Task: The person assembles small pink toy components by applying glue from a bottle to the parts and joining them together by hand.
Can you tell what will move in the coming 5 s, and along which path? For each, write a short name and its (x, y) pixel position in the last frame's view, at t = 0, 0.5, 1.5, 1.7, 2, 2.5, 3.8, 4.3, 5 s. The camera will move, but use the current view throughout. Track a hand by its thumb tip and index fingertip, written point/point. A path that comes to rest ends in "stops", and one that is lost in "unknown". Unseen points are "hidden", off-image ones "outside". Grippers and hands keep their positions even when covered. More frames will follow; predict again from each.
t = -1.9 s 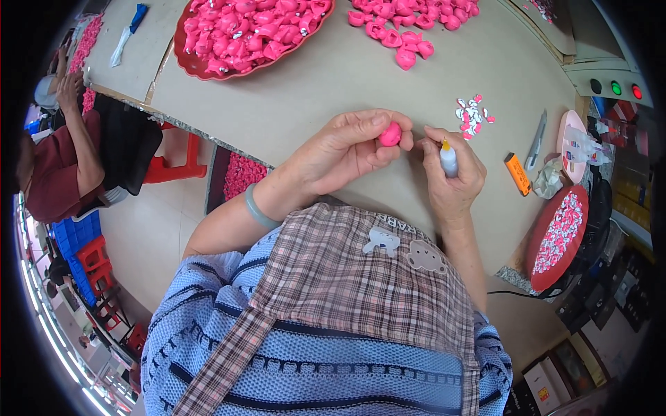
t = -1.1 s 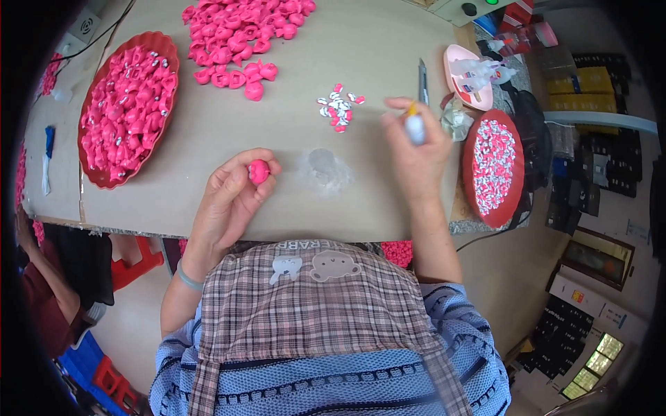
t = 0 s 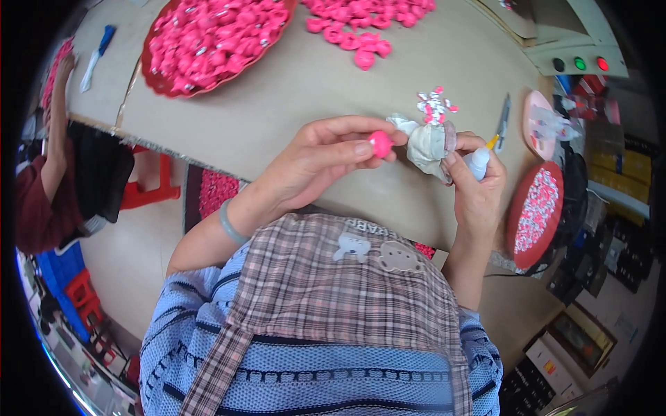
glue bottle with yellow nozzle: (478, 161) (419, 173) (417, 156) (416, 158) (460, 162) (543, 171) (494, 161) (477, 162) (457, 160)
crumpled whitish cloth: (428, 146) (389, 137) (391, 153) (391, 152) (411, 163) (530, 156) (522, 154) stops
pink toy head shell: (380, 145) (371, 141) (371, 153) (371, 151) (367, 138) (360, 128) hidden hidden hidden
pink toy head shell: (364, 59) (364, 59) (364, 59) (364, 59) (364, 59) (364, 59) (364, 59) (365, 66) (350, 75)
left hand: (369, 142)/(389, 125) (369, 147)/(380, 130) (373, 167)/(390, 139) (373, 164)/(388, 136) (361, 142)/(379, 125) (347, 125)/(369, 107) (209, 5)/outside (363, 74)/(361, 61) (353, 82)/(357, 68)
right hand: (449, 154)/(451, 145) (389, 159)/(393, 145) (386, 161)/(392, 153) (386, 158)/(393, 153) (426, 171)/(439, 162) (538, 165)/(546, 160) (481, 148)/(489, 141) (458, 150)/(466, 140) (430, 153)/(433, 141)

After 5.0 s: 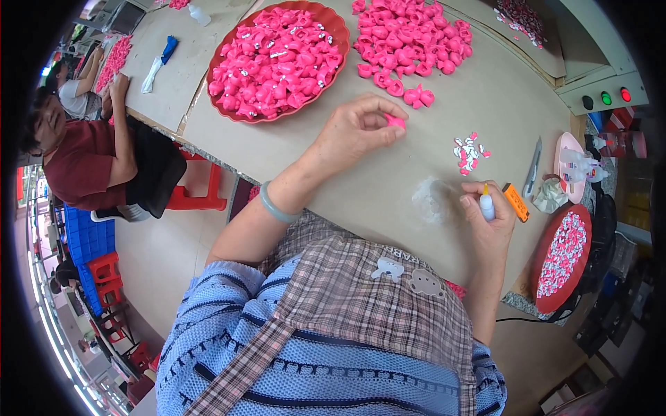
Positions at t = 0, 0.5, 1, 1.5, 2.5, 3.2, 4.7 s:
glue bottle with yellow nozzle: (486, 206) (473, 204) (478, 192) (484, 184) (479, 186) (482, 197) (465, 208)
pink toy head shell: (395, 124) (408, 169) (418, 186) (420, 191) (421, 186) (422, 190) (408, 192)
left hand: (398, 131)/(402, 118) (403, 165)/(418, 161) (410, 180)/(424, 174) (414, 187)/(429, 184) (413, 188)/(434, 178) (413, 192)/(432, 181) (398, 187)/(413, 180)
right hand: (463, 198)/(466, 188) (465, 203)/(473, 181) (478, 191)/(479, 173) (483, 187)/(487, 167) (501, 178)/(485, 162) (503, 186)/(491, 169) (474, 208)/(484, 177)

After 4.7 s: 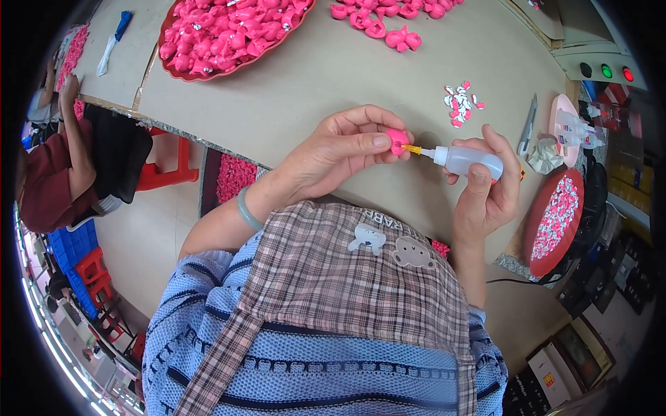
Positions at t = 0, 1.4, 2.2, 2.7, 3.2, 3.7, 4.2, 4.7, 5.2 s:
glue bottle with yellow nozzle: (466, 161) (464, 170) (461, 163) (479, 157) (496, 149) (467, 150) (479, 152) (469, 154) (450, 172)
small white and pink face piece: hidden hidden hidden hidden hidden hidden (455, 134) (439, 141) (413, 155)
left hand: (384, 135)/(402, 127) (384, 135)/(394, 124) (387, 138)/(393, 121) (387, 132)/(396, 118) (384, 126)/(396, 120) (384, 125)/(401, 119) (384, 125)/(402, 120) (393, 136)/(408, 126) (398, 152)/(407, 144)
right hand: (479, 162)/(487, 127) (455, 176)/(487, 147) (468, 168)/(486, 133) (478, 158)/(496, 133) (474, 137)/(483, 132) (464, 146)/(464, 134) (466, 144)/(470, 134) (439, 148)/(443, 137) (410, 162)/(420, 145)

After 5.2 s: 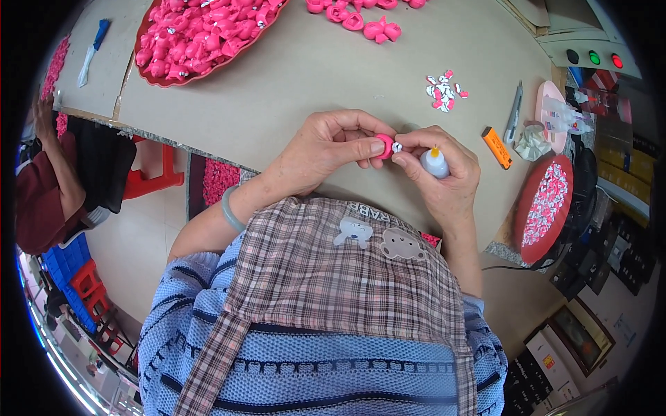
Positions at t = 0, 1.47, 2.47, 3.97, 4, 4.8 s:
glue bottle with yellow nozzle: (435, 163) (403, 174) (404, 171) (424, 157) (424, 157) (416, 155)
pink toy head shell: (383, 147) (378, 143) (379, 141) (349, 127) (349, 126) hidden
left hand: (381, 146)/(390, 136) (380, 141)/(386, 134) (379, 139)/(383, 134) (345, 103)/(370, 122) (345, 103)/(369, 121) (308, 86)/(327, 69)
right hand: (394, 155)/(403, 137) (389, 151)/(397, 142) (387, 147)/(394, 140) (401, 140)/(405, 129) stops

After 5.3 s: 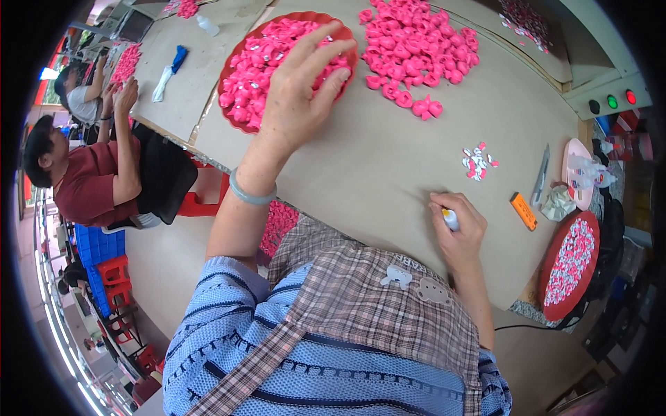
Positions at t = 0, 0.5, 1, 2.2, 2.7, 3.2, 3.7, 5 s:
glue bottle with yellow nozzle: (450, 218) (449, 217) (462, 216) (491, 211) (482, 218) (481, 219) (482, 219) (472, 216)
pink toy head shell: (404, 99) (406, 115) (408, 135) (424, 195) (424, 195) (424, 195) (423, 192) (420, 189)
left hand: (345, 72)/(353, 46) (400, 104)/(413, 95) (405, 130)/(413, 120) (410, 185)/(428, 180) (413, 186)/(428, 181) (414, 187)/(425, 182) (412, 185)/(422, 180) (411, 187)/(420, 177)
right hand: (437, 210)/(438, 197) (436, 210)/(437, 197) (440, 203)/(444, 196) (494, 212)/(511, 181) (484, 220)/(504, 187) (478, 221)/(502, 193) (474, 225)/(502, 197) (473, 216)/(493, 188)

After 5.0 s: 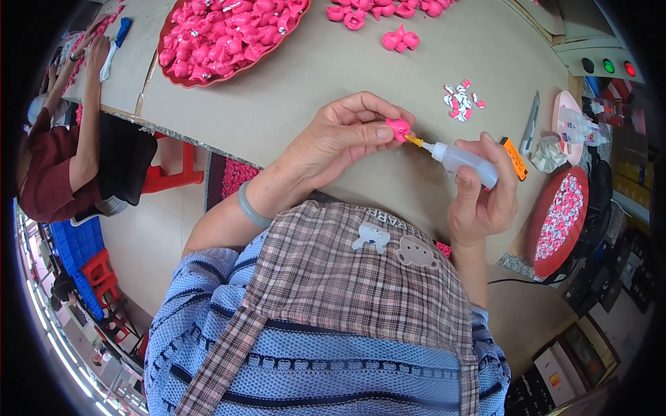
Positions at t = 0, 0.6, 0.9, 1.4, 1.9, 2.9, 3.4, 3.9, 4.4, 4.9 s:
glue bottle with yellow nozzle: (463, 163) (506, 140) (488, 141) (465, 130) (465, 146) (450, 169) (433, 179) (435, 179) (431, 176) (417, 180)
pink toy head shell: (398, 130) (395, 126) (396, 126) (390, 125) (395, 133) (400, 147) (402, 150) (401, 154) (396, 148) (395, 148)
small white and pink face piece: hidden hidden hidden hidden (442, 132) (419, 149) (414, 155) (409, 159) (406, 151) (403, 151)
left hand: (386, 128)/(396, 116) (380, 119)/(396, 112) (381, 117)/(398, 112) (379, 122)/(397, 110) (387, 129)/(404, 123) (397, 142)/(408, 137) (400, 147)/(406, 140) (401, 150)/(406, 145) (397, 148)/(404, 139) (398, 148)/(403, 140)
right hand: (465, 163)/(488, 131) (490, 141)/(511, 126) (472, 133)/(479, 118) (464, 126)/(460, 111) (439, 138)/(441, 129) (420, 159)/(426, 140) (413, 167)/(419, 145) (406, 167)/(412, 149) (409, 159)/(416, 142) (404, 158)/(414, 145)

